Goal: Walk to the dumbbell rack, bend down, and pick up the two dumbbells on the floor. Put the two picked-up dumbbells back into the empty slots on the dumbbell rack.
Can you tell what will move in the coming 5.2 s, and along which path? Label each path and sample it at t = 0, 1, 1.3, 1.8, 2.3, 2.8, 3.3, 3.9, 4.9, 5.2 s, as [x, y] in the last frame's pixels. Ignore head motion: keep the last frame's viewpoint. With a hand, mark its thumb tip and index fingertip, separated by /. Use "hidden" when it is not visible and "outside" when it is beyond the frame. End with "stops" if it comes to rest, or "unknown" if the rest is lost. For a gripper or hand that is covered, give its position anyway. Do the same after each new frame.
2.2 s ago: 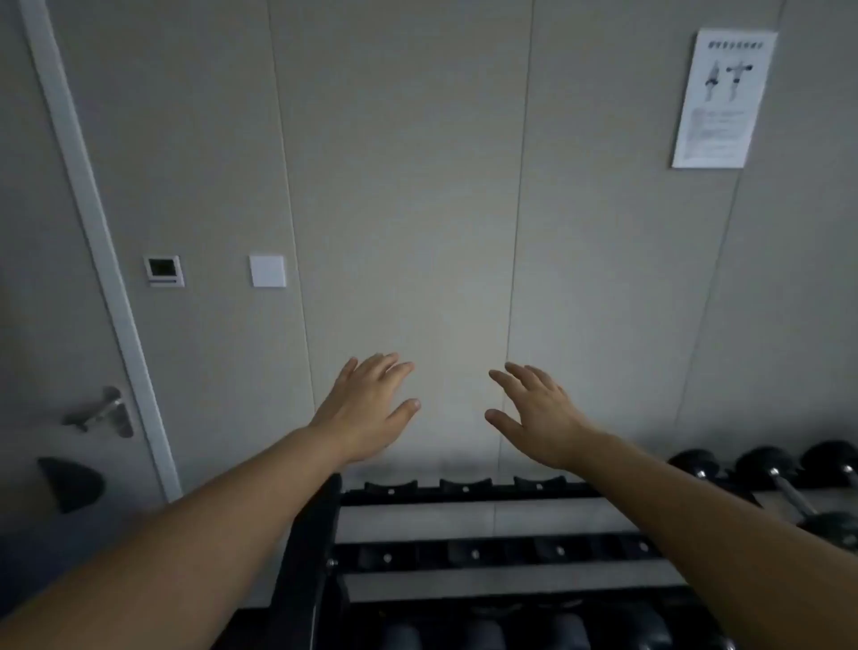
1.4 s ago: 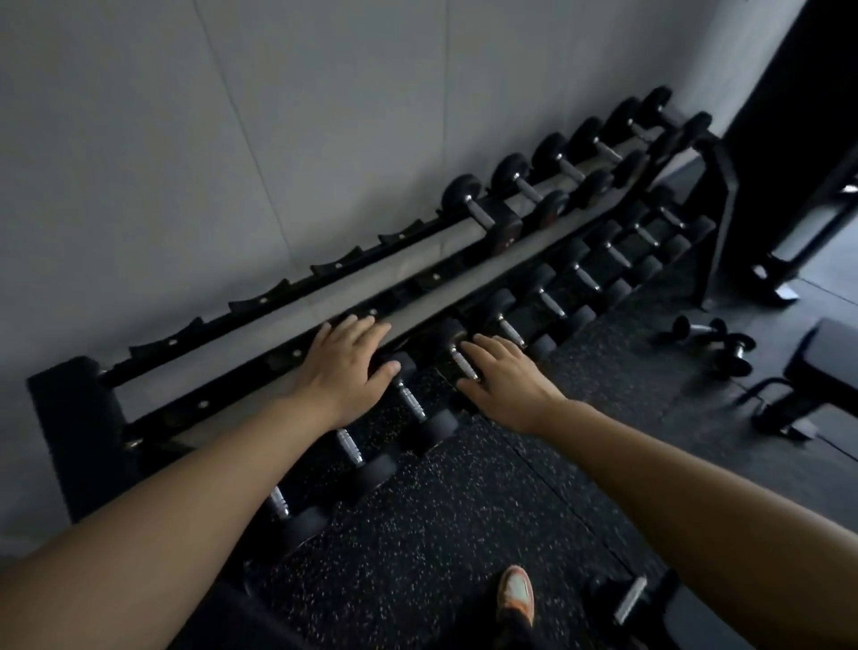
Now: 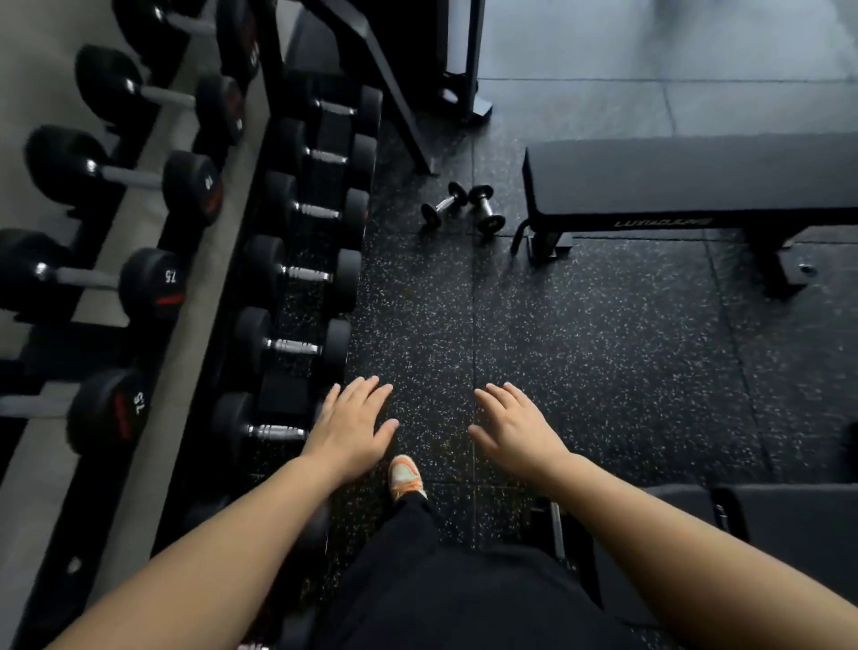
small black dumbbell with thin ends: [444, 205] [444, 205] [444, 205] [444, 205] [447, 205] [445, 208] [444, 199] [437, 125] [348, 223] [374, 387]
small black dumbbell with thin ends: [485, 210] [485, 210] [485, 210] [485, 210] [487, 209] [485, 215] [490, 200] [486, 111] [355, 133] [330, 242]
left hand: [394, 416]/[386, 378] [445, 145]/[438, 137] [448, 123]/[442, 119] [452, 157]/[446, 157] [457, 198]/[448, 202] [456, 200]/[448, 207] [452, 184]/[447, 197] [439, 102]/[439, 121] [313, 193]/[331, 209] [323, 380]/[345, 380]
right hand: [469, 424]/[479, 385] [504, 159]/[508, 153] [492, 136]/[499, 135] [482, 165]/[489, 169] [479, 200]/[491, 205] [477, 204]/[484, 212] [481, 188]/[486, 196] [473, 96]/[480, 107] [331, 135]/[348, 142] [304, 258]/[320, 258]

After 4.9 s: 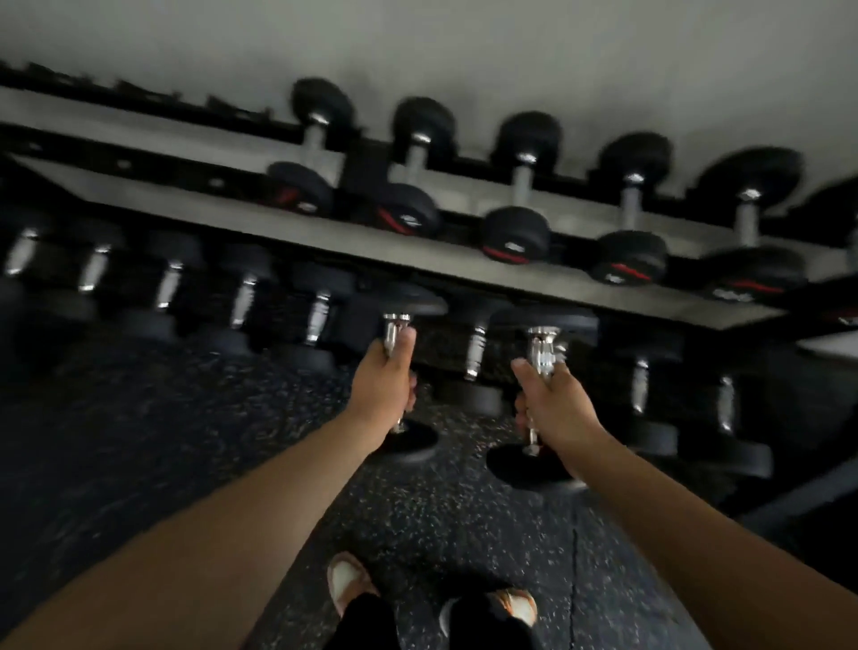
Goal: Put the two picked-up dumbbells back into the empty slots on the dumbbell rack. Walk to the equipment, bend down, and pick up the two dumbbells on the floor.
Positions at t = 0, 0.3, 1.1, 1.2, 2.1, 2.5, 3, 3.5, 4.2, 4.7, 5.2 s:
small black dumbbell with thin ends: [398, 373] [148, 371] outside outside outside outside outside outside outside outside outside
small black dumbbell with thin ends: [539, 394] [319, 342] outside outside outside outside outside outside outside outside outside
left hand: [409, 328]/[412, 352] [130, 311]/[159, 340] outside outside outside outside outside outside outside outside outside
right hand: [516, 358]/[524, 384] [303, 308]/[320, 329] outside outside outside outside outside [9, 71]/[16, 88] [31, 80]/[44, 97] outside outside

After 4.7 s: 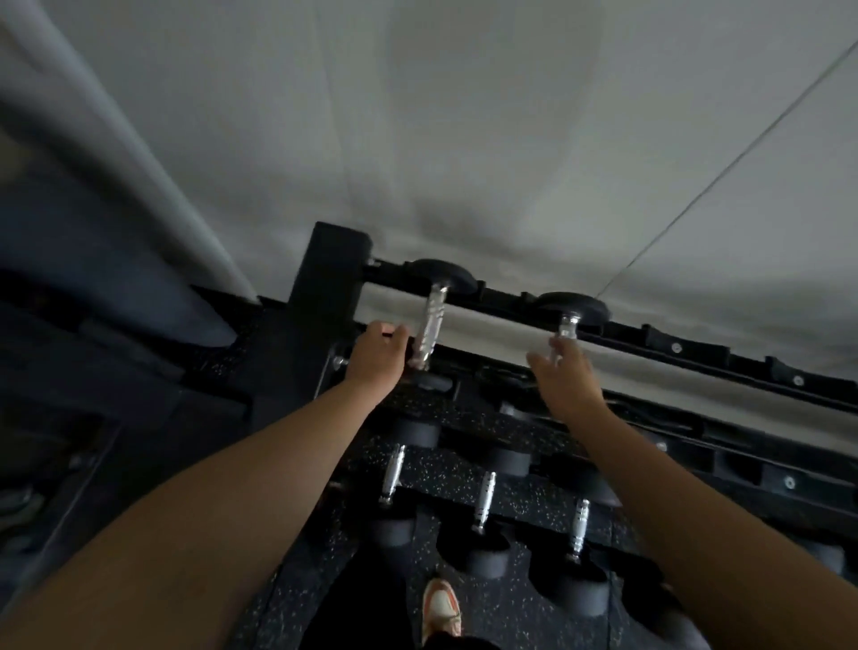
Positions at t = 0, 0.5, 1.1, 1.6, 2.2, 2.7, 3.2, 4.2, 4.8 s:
black dumbbell with thick ends: [141, 550] [141, 550] [141, 550] [141, 550] [143, 553] [149, 553] [144, 556] [33, 621] outside
black dumbbell with thick ends: [197, 541] [197, 541] [197, 541] [197, 541] [196, 546] [202, 546] [207, 549] [130, 629] outside
left hand: [403, 323]/[397, 332] [140, 639]/[138, 628] outside [36, 634]/[30, 634] [154, 529]/[142, 530] [152, 523]/[151, 531] [148, 523]/[154, 543] [43, 563]/[61, 588] [168, 645]/outside
right hand: [530, 353]/[546, 341] [374, 506]/[380, 482] outside [129, 599]/[151, 588] [176, 539]/[205, 531] [187, 533]/[198, 539] [195, 540]/[200, 546] [128, 575]/[132, 599] outside

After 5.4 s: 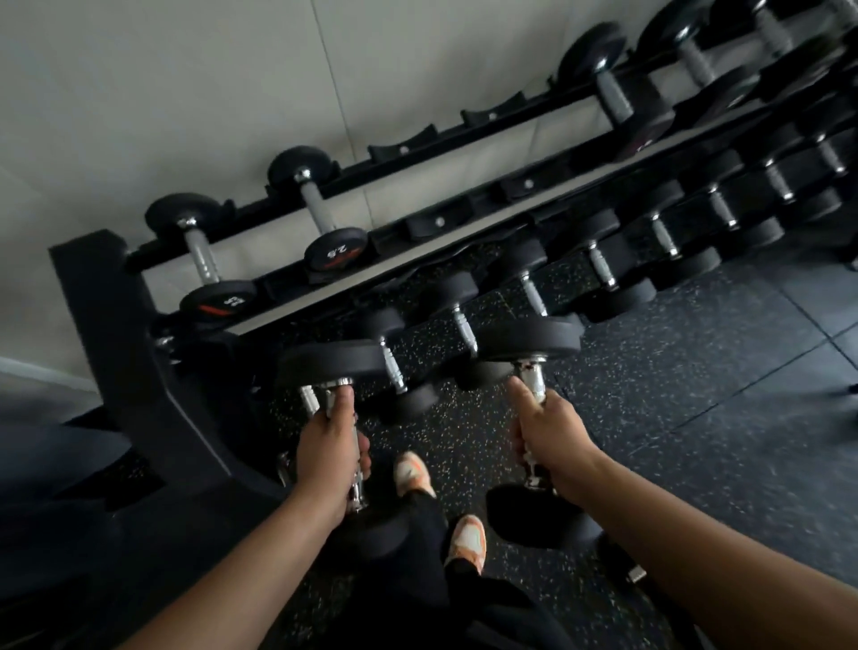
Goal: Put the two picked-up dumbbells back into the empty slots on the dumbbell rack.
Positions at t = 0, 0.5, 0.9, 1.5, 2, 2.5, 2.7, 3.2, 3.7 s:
black dumbbell with thick ends: [347, 449] [413, 265] [445, 181] [429, 161] [425, 166] [427, 167] [425, 166] [426, 166] [425, 173]
black dumbbell with thick ends: [536, 429] [584, 248] [603, 139] [586, 113] [560, 108] [527, 101] [525, 106] [525, 120] [523, 124]
left hand: [342, 385]/[361, 418] [406, 213]/[417, 254] [432, 137]/[443, 175] [416, 125]/[427, 153] [416, 129]/[424, 166] [412, 137]/[417, 169] stops
right hand: [511, 379]/[514, 413] [565, 228]/[563, 262] [587, 130]/[587, 174] [569, 100]/[570, 150] [541, 101]/[544, 138] [508, 88]/[510, 122] [506, 94]/[509, 126] [507, 110]/[508, 136] [505, 115]/[507, 139]

